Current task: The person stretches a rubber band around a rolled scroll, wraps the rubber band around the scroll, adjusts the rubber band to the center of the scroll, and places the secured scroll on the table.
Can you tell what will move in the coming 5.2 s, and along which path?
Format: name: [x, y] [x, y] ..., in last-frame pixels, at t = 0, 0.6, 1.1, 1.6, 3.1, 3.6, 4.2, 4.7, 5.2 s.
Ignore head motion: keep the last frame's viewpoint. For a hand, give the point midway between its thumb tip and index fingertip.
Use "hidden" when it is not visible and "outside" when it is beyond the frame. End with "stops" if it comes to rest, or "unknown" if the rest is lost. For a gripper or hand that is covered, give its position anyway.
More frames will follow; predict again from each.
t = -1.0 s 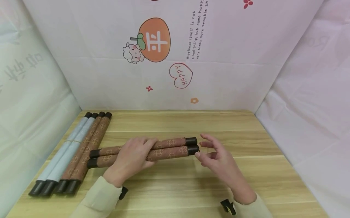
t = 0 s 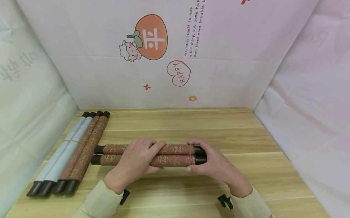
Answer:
brown patterned scroll: [150, 156] [150, 157] [151, 158] [150, 158] [152, 161] [152, 162] [148, 158] stops
rubber band: [190, 155] [190, 156] [190, 156] [190, 156] [187, 148] [187, 148] [181, 145] [180, 150] [181, 155]
left hand: [168, 157] [172, 158] [173, 159] [175, 159] [175, 150] [177, 151] [173, 144] stops
right hand: [191, 155] [191, 156] [191, 157] [192, 154] [195, 158] [198, 163] [195, 167] [192, 177] [196, 189]

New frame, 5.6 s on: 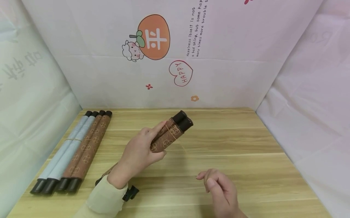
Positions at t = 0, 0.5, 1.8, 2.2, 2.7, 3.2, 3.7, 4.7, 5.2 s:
brown patterned scroll: [147, 151] [152, 153] [150, 159] [144, 161] [144, 161] [146, 163] [143, 162] [139, 165] [142, 166]
rubber band: [178, 141] [181, 141] [184, 160] [196, 158] [191, 159] [190, 159] [184, 153] [178, 154] [182, 161]
left hand: [169, 138] [173, 141] [173, 158] [175, 160] [179, 160] [182, 160] [176, 159] [172, 160] [171, 162]
right hand: [215, 183] [217, 163] [205, 143] [196, 149] [190, 154] [191, 152] [196, 150] [194, 158] [190, 158]

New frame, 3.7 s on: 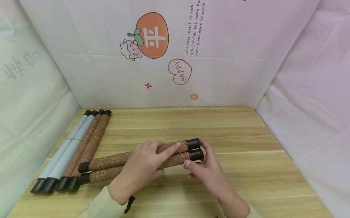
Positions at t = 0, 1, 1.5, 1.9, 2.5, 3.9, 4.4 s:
brown patterned scroll: [143, 161] [139, 164] [141, 165] [145, 167] [149, 169] [160, 167] [166, 165]
rubber band: [183, 152] [177, 153] [181, 160] [184, 163] hidden hidden hidden
left hand: [175, 158] [172, 159] [170, 161] [173, 165] [177, 165] [168, 163] [149, 165]
right hand: [196, 148] [194, 157] [189, 157] [192, 160] [188, 165] [191, 166] [194, 163]

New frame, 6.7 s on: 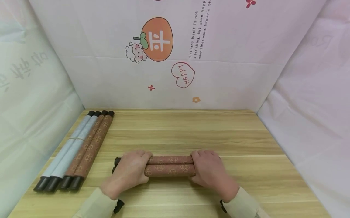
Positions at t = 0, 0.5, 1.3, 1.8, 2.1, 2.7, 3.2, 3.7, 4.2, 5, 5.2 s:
left hand: [152, 166] [154, 167] [152, 167] [150, 165] [151, 166] [154, 168] [153, 167] [156, 169] [158, 170] [155, 166] [155, 166]
right hand: [196, 167] [189, 168] [188, 167] [199, 164] [197, 165] [192, 167] [191, 167] [187, 170] [181, 169] [197, 165] [197, 166]

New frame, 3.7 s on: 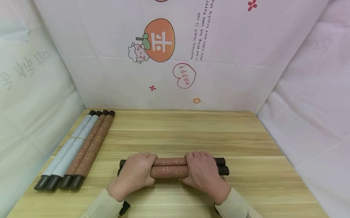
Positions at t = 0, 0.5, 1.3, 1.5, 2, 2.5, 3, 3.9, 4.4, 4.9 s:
right hand: [187, 170] [182, 169] [198, 166] [197, 166] [193, 169] [182, 173] [180, 174] [194, 167] [190, 171] [184, 172]

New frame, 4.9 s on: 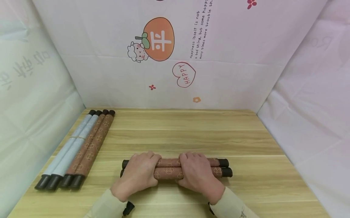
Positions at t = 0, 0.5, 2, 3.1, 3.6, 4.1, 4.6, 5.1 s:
brown patterned scroll: [177, 169] [179, 170] [176, 166] [172, 158] [170, 157] [172, 159] [173, 164] [174, 165]
rubber band: hidden hidden [179, 164] [178, 155] [176, 155] [175, 158] [175, 164] [175, 164]
left hand: [160, 169] [163, 171] [160, 166] [160, 161] [158, 159] [156, 159] [157, 164] [159, 165]
right hand: [184, 171] [178, 173] [180, 167] [184, 158] [184, 156] [188, 158] [191, 163] [192, 165]

